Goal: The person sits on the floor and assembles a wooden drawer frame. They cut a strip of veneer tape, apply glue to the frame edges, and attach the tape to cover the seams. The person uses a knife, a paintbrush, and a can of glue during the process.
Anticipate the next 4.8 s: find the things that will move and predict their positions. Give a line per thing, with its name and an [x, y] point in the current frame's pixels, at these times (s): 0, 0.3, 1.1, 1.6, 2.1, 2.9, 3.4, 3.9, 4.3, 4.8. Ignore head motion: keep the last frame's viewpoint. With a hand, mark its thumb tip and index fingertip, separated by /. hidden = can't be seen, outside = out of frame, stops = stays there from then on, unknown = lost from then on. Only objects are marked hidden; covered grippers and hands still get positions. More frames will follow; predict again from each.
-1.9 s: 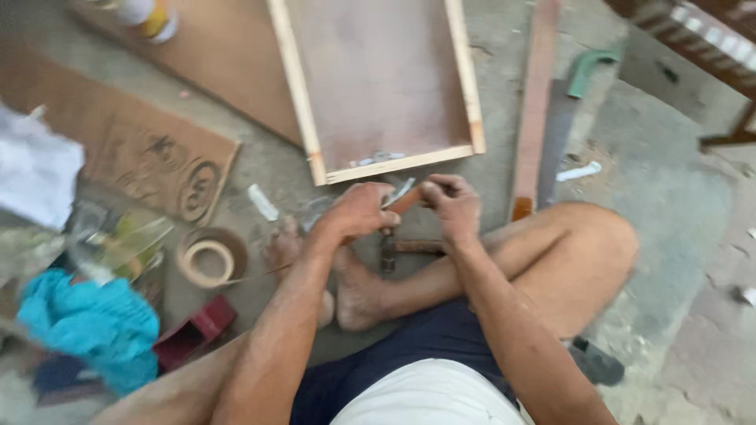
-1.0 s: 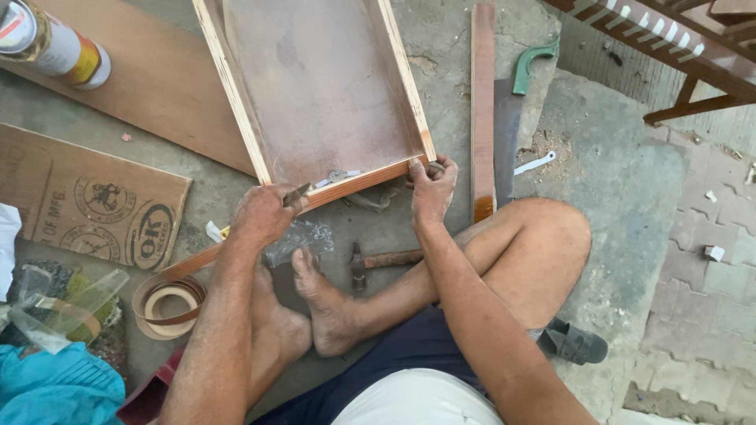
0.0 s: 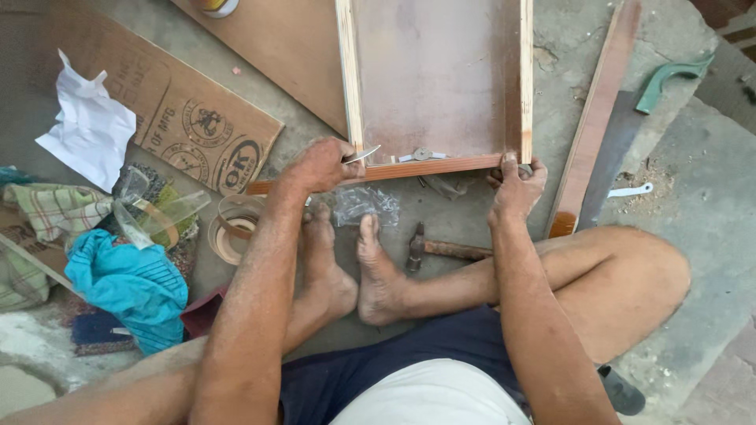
roll of veneer tape: [240, 229] [241, 228] [236, 231] [230, 237] [224, 246] [245, 237] stops
yellow-handled knife: [358, 156] [359, 147] [354, 147] [349, 150] [333, 157] [375, 340] [334, 202] [352, 184] [321, 175] [290, 165]
left hand: [362, 174]/[354, 165] [364, 167]/[352, 163] [365, 169]/[351, 165] [364, 169]/[355, 163] [341, 166]/[334, 166] [319, 236]/[301, 216] [334, 229]/[320, 200] [348, 208]/[346, 206] [343, 206]/[341, 201] [293, 186]/[285, 169]
right hand: [509, 156]/[527, 155] [513, 156]/[530, 155] [519, 157]/[541, 158] [363, 170]/[367, 156] [359, 185]/[365, 178] [359, 183]/[364, 174] [353, 178]/[357, 169] [354, 174]/[355, 169] stops

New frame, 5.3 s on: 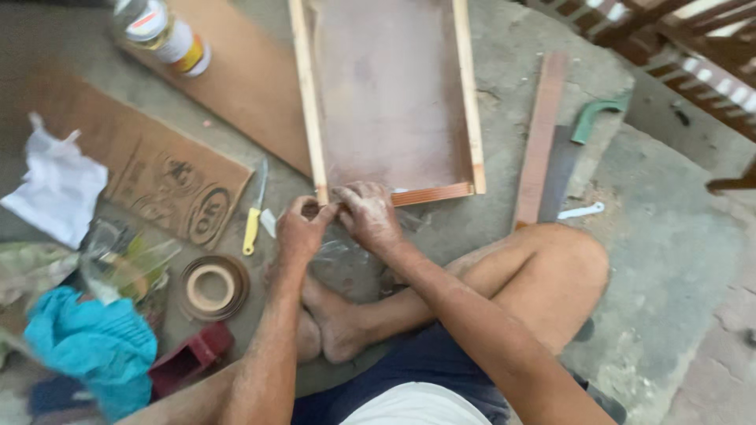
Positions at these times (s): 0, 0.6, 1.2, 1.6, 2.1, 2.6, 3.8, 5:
strip of veneer tape: [408, 196] [407, 193] [407, 193] [459, 140] [480, 116] [450, 111] [470, 140] [470, 140]
glue can: [169, 39] [169, 39] [169, 39] [169, 39] [225, 50] [326, 195] [305, 230] [314, 237]
round metal can lid: [144, 20] [144, 20] [144, 20] [144, 20] [208, 18] [331, 186] [299, 231] [299, 245]
flat metal glue spreader: hidden outside outside outside outside [375, 145] [211, 223] [202, 275]
left hand: [325, 202]/[313, 200] [349, 198]/[339, 197] [342, 203]/[330, 200] [260, 125]/[231, 110] [237, 62]/[190, 9] [340, 221]/[328, 163] [245, 186]/[244, 184] [287, 226]/[291, 218]
right hand: [341, 212]/[341, 187] [413, 205]/[413, 181] [410, 204]/[406, 180] [468, 167]/[477, 143] [500, 123]/[484, 123] [467, 118]/[450, 123] [310, 247]/[301, 201] [302, 256]/[324, 223]

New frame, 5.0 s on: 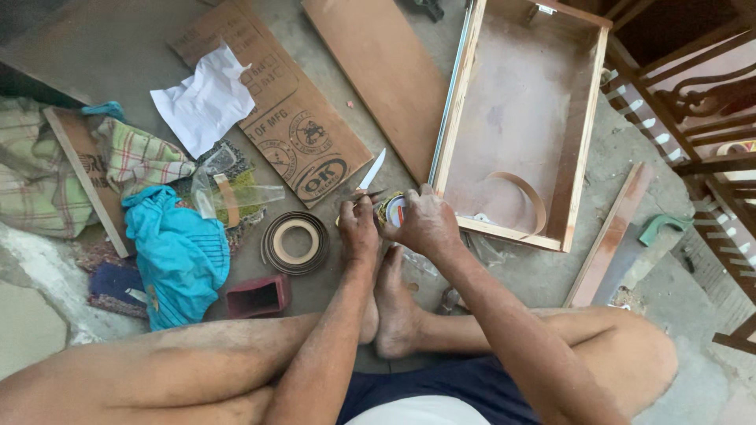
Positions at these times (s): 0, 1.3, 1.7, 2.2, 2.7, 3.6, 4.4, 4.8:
strip of veneer tape: [528, 190] [528, 190] [528, 190] [528, 190] [528, 190] [530, 172] [488, 225] [428, 231]
glue can: [393, 214] [409, 217] [405, 217] [406, 164] [409, 65] [443, 55] stops
round metal can lid: [397, 213] [429, 214] [450, 207] [458, 175] [434, 103] [465, 94] stops
flat metal glue spreader: [364, 196] [388, 187] [388, 177] [404, 131] [383, 22] [351, 76] [357, 125] [357, 125]
left hand: [366, 198]/[367, 193] [385, 186]/[384, 182] [377, 178]/[376, 176] [361, 138]/[365, 137] [358, 38]/[355, 31] [310, 91]/[306, 92] [512, 182]/[507, 185] [440, 181]/[440, 195]
right hand: [386, 225]/[413, 203] [421, 229]/[429, 195] [460, 203]/[438, 197] [462, 186]/[441, 175] [437, 124]/[415, 114] [541, 199]/[559, 183] [496, 231]/[495, 236] [481, 310]/[491, 295]

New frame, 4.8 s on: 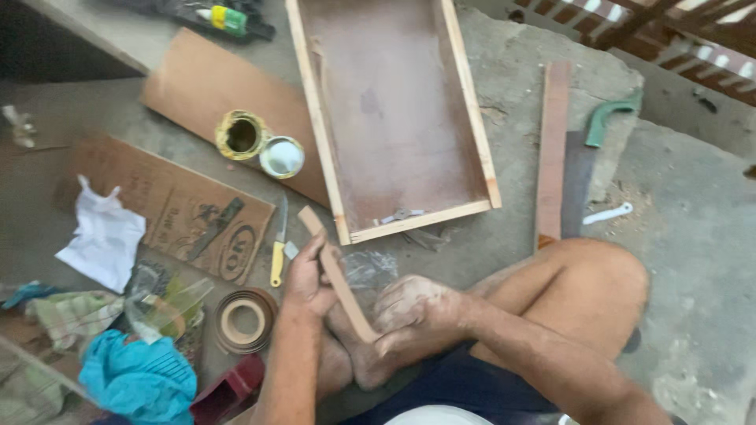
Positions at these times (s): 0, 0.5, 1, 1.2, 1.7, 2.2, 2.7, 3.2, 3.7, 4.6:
strip of veneer tape: [339, 281] [305, 299] [359, 286] [386, 307] [452, 314] [350, 286] [369, 266] [413, 305] [393, 294] [366, 233]
left hand: [324, 232]/[328, 245] [221, 249]/[224, 285] [204, 285]/[223, 313] [234, 300]/[260, 328] [387, 247]/[388, 236] [390, 255]/[395, 251] [373, 294]/[381, 295] [314, 287]/[314, 283] [286, 309]/[296, 303] [335, 221]/[343, 221]
right hand: [385, 354]/[394, 332] [398, 329]/[396, 318] [506, 270]/[483, 276] [544, 262]/[513, 270] [418, 259]/[427, 264] [406, 257]/[408, 257] [410, 259]/[406, 253] [423, 257]/[420, 248] [423, 225]/[424, 223] [435, 241]/[439, 249]

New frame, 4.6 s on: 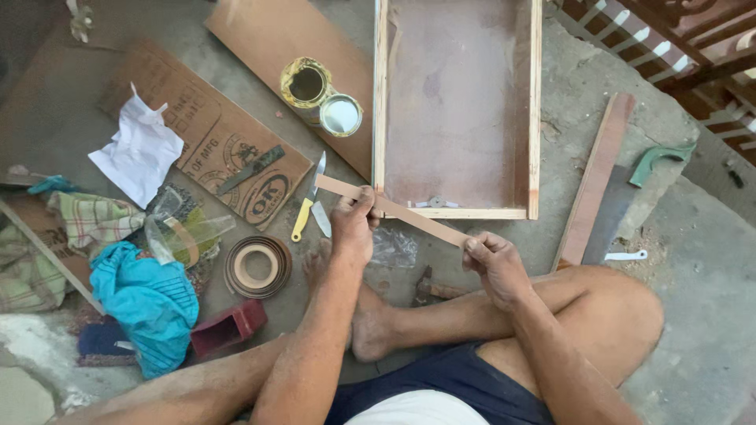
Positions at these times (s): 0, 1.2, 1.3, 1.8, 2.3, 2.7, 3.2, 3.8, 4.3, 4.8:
strip of veneer tape: [396, 210] [402, 192] [404, 185] [408, 190] [409, 190] [403, 192] [402, 195] [405, 193] stops
flat metal glue spreader: [250, 170] [250, 170] [250, 170] [250, 170] [234, 154] [281, 60] [309, 70] [291, 82] stops
left hand: [371, 190]/[378, 191] [398, 184]/[400, 193] [374, 169]/[372, 177] [166, 136]/[161, 130] [234, 180]/[220, 177] [245, 85]/[245, 74] [288, 65]/[288, 62] [274, 109]/[263, 91] [276, 112]/[278, 108] [283, 121]/[275, 101]
right hand: [469, 238]/[470, 247] [417, 214]/[418, 191] [419, 213]/[423, 191] [419, 217]/[423, 193] [420, 220]/[423, 193] [413, 224]/[419, 195] [411, 230]/[417, 200] [416, 231]/[418, 199] [416, 225]/[420, 198] [417, 222]/[422, 195]

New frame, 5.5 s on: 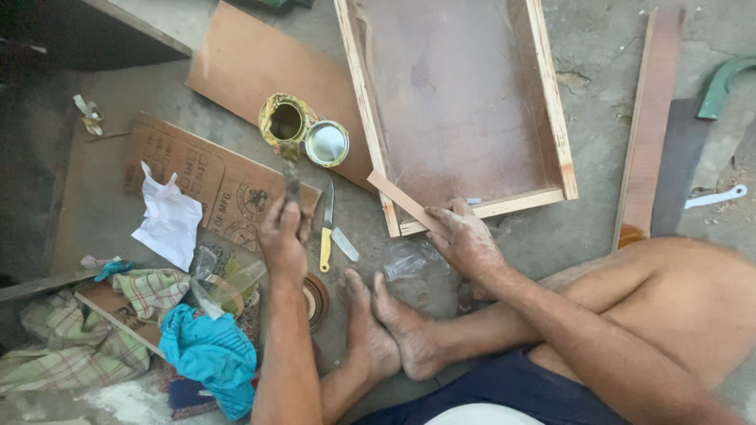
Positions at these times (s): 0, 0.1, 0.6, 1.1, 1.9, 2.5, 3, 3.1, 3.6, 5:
strip of veneer tape: [410, 205] [409, 203] [414, 207] [408, 205] [410, 207] [411, 207] [411, 209] [412, 209] [414, 231] [410, 223]
flat metal glue spreader: [291, 172] [324, 203] [377, 213] [352, 196] [367, 201] [367, 205] [373, 206] [377, 209] [367, 199] [395, 230]
left hand: [299, 204]/[302, 194] [326, 220]/[326, 207] [372, 233]/[365, 217] [348, 218]/[339, 202] [355, 220]/[352, 211] [353, 227]/[351, 210] [358, 225]/[356, 209] [361, 227]/[360, 210] [357, 224]/[355, 206] [375, 243]/[376, 226]
right hand: [431, 237]/[429, 208] [432, 236]/[430, 207] [431, 234]/[429, 206] [430, 236]/[429, 208] [429, 236]/[428, 207] [435, 230]/[433, 211] [433, 230]/[432, 212] [433, 232]/[432, 214] [428, 253]/[427, 233] [433, 261]/[433, 228]

